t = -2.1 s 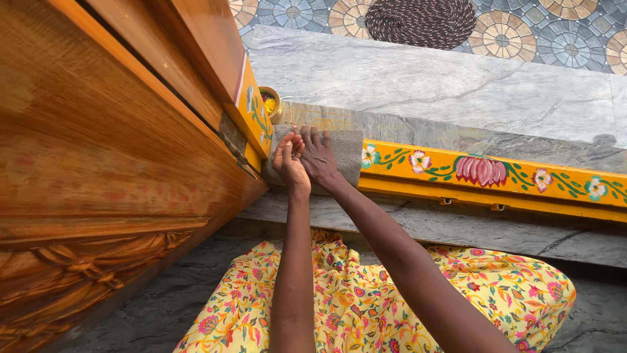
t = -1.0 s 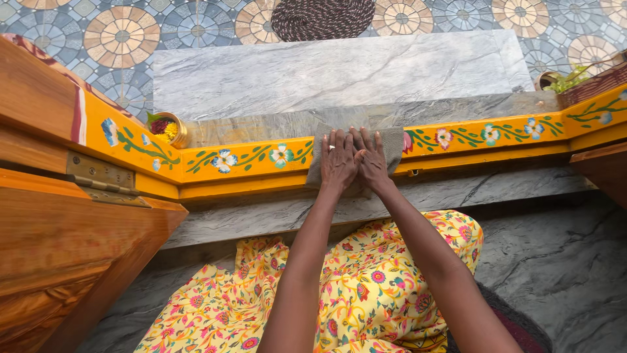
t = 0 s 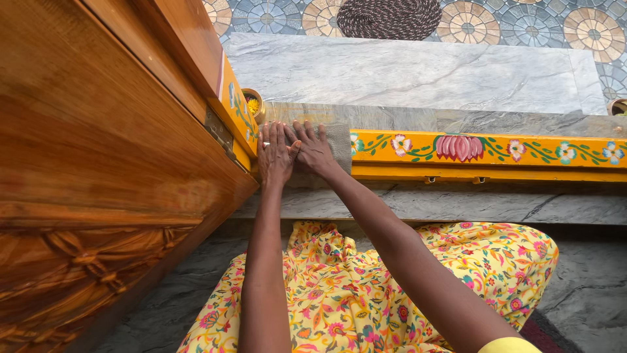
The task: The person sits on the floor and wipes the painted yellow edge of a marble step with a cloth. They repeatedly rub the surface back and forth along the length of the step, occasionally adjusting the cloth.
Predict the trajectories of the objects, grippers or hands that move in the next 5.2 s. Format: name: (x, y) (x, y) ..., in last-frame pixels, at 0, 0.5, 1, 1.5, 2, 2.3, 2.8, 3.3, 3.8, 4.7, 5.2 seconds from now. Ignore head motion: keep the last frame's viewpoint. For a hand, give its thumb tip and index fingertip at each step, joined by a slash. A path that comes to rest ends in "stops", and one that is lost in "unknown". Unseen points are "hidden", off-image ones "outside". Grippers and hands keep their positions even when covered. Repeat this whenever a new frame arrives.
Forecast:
grey cloth: (306, 154) (319, 154) (386, 153) (351, 151) (307, 149) (311, 145) (365, 149) (450, 155) (473, 156) (530, 164) (517, 162)
left hand: (300, 142)/(278, 122) (318, 152)/(293, 128) (390, 177)/(370, 147) (359, 160)/(335, 131) (312, 143)/(290, 121) (316, 146)/(295, 125) (368, 175)/(356, 144) (435, 180)/(437, 143) (461, 174)/(469, 144) (525, 186)/(535, 150) (510, 187)/(507, 145)
right hand: (285, 148)/(285, 124) (302, 155)/(299, 130) (372, 160)/(371, 137) (338, 153)/(337, 126) (298, 143)/(294, 119) (299, 149)/(300, 122) (357, 152)/(355, 130) (458, 152)/(463, 133) (479, 150)/(497, 140) (538, 159)/(542, 151) (516, 146)/(513, 152)

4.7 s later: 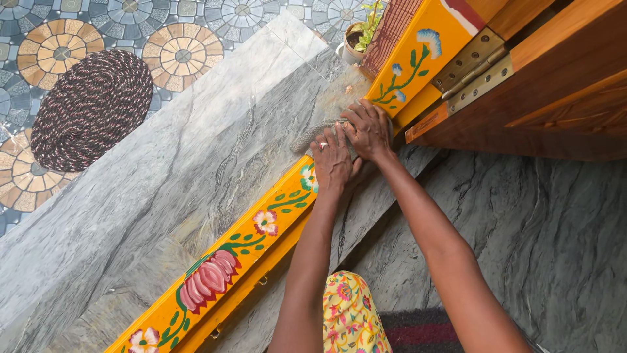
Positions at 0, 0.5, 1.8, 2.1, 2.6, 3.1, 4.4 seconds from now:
grey cloth: (345, 137) (329, 152) outside (115, 352) (204, 277) (185, 296) (130, 343)
left hand: (360, 160)/(336, 123) (344, 181)/(306, 145) outside (157, 347)/outside (228, 316)/(198, 301) outside/(132, 346) (118, 347)/(93, 322)
right hand: (347, 127)/(344, 114) (314, 140)/(320, 141) outside outside (193, 276)/(188, 238) (162, 311)/(140, 288) (136, 330)/(106, 312)

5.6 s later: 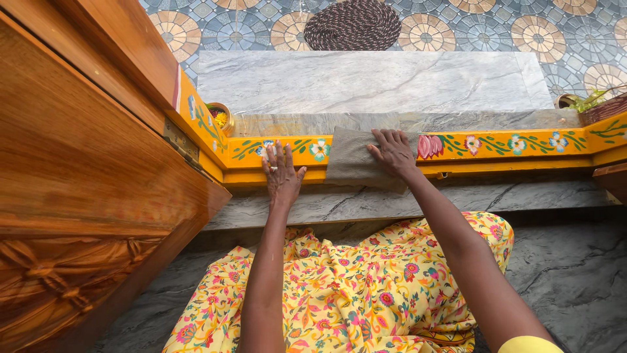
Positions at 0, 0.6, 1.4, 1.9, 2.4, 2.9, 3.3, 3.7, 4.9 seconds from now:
grey cloth: (373, 158) (319, 156) (399, 155) (429, 152) (334, 154) (330, 154) (382, 156) (388, 157) (342, 161)
right hand: (369, 147)/(374, 129) (289, 157)/(294, 131) (378, 143)/(384, 128) (411, 134)/(417, 131) (307, 139)/(320, 143) (303, 142)/(313, 141) (362, 139)/(369, 134) (369, 141)/(376, 132) (315, 152)/(326, 134)

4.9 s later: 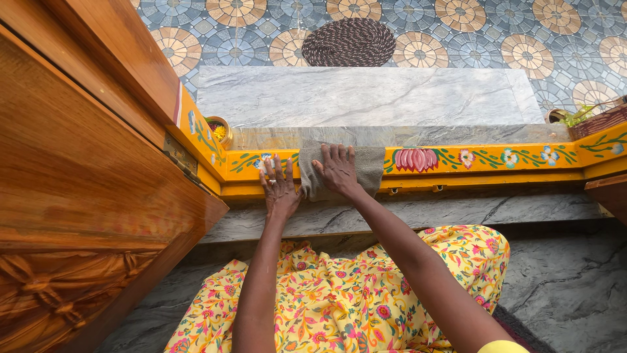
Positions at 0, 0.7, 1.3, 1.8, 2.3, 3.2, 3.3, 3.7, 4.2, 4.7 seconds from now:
grey cloth: (341, 171) (338, 169) (337, 168) (338, 167) (338, 169) (333, 168) (333, 168) (307, 170) (274, 170) (271, 168)
left hand: (303, 185)/(288, 158) (301, 184)/(288, 158) (299, 183)/(287, 158) (299, 184)/(287, 158) (299, 151)/(298, 142) (339, 156)/(325, 142) (338, 156)/(325, 142) (307, 164)/(299, 147) (263, 160)/(249, 147) (278, 151)/(270, 145)
right hand: (314, 162)/(324, 144) (311, 156)/(322, 146) (311, 154)/(322, 150) (311, 154)/(321, 150) (312, 155)/(322, 151) (324, 163)/(327, 144) (323, 164)/(326, 144) (294, 170)/(300, 146) (257, 166)/(261, 147) (268, 149)/(275, 137)

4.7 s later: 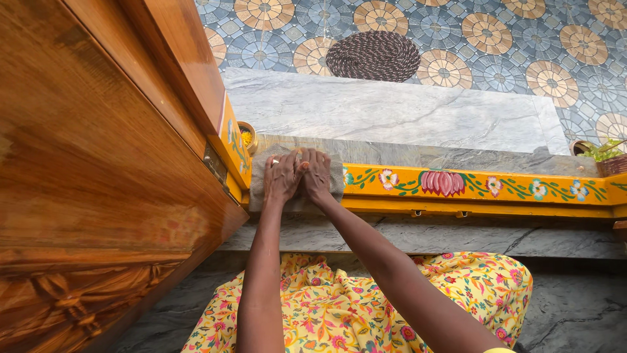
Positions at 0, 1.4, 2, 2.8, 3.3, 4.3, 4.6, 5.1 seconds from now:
grey cloth: (297, 179) (336, 185) (368, 183) (424, 190) (474, 198) (527, 202) (519, 202) (498, 197)
left hand: (307, 164)/(297, 156) (343, 177)/(323, 159) (375, 187)/(356, 163) (424, 201)/(418, 167) (473, 212)/(472, 181) (536, 219)/(535, 183) (532, 219)/(529, 184) (508, 215)/(501, 180)
right hand: (296, 160)/(304, 149) (333, 175)/(339, 161) (370, 173)/(371, 163) (438, 172)/(441, 166) (486, 184)/(489, 173) (538, 189)/(539, 186) (538, 187)/(535, 190) (517, 180)/(514, 185)

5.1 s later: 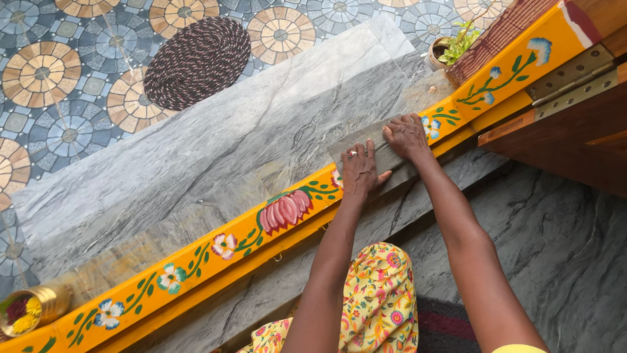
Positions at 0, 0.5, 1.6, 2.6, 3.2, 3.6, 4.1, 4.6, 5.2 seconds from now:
grey cloth: (375, 157) (331, 174) (167, 264) (165, 267) (190, 263) (195, 261) (184, 266) (170, 273) (160, 276)
left hand: (390, 174)/(367, 139) (343, 194)/(317, 160) (178, 268)/(137, 249) (165, 252)/(142, 242) (202, 255)/(171, 241) (206, 254)/(175, 239) (189, 261)/(161, 243) (172, 270)/(148, 249) (155, 274)/(136, 251)
right hand: (385, 128)/(389, 132) (337, 150)/(342, 150) (147, 254)/(151, 242) (151, 264)/(154, 245) (187, 259)/(175, 236) (194, 257)/(184, 232) (178, 264)/(171, 234) (160, 270)/(156, 240) (140, 257)/(143, 239)

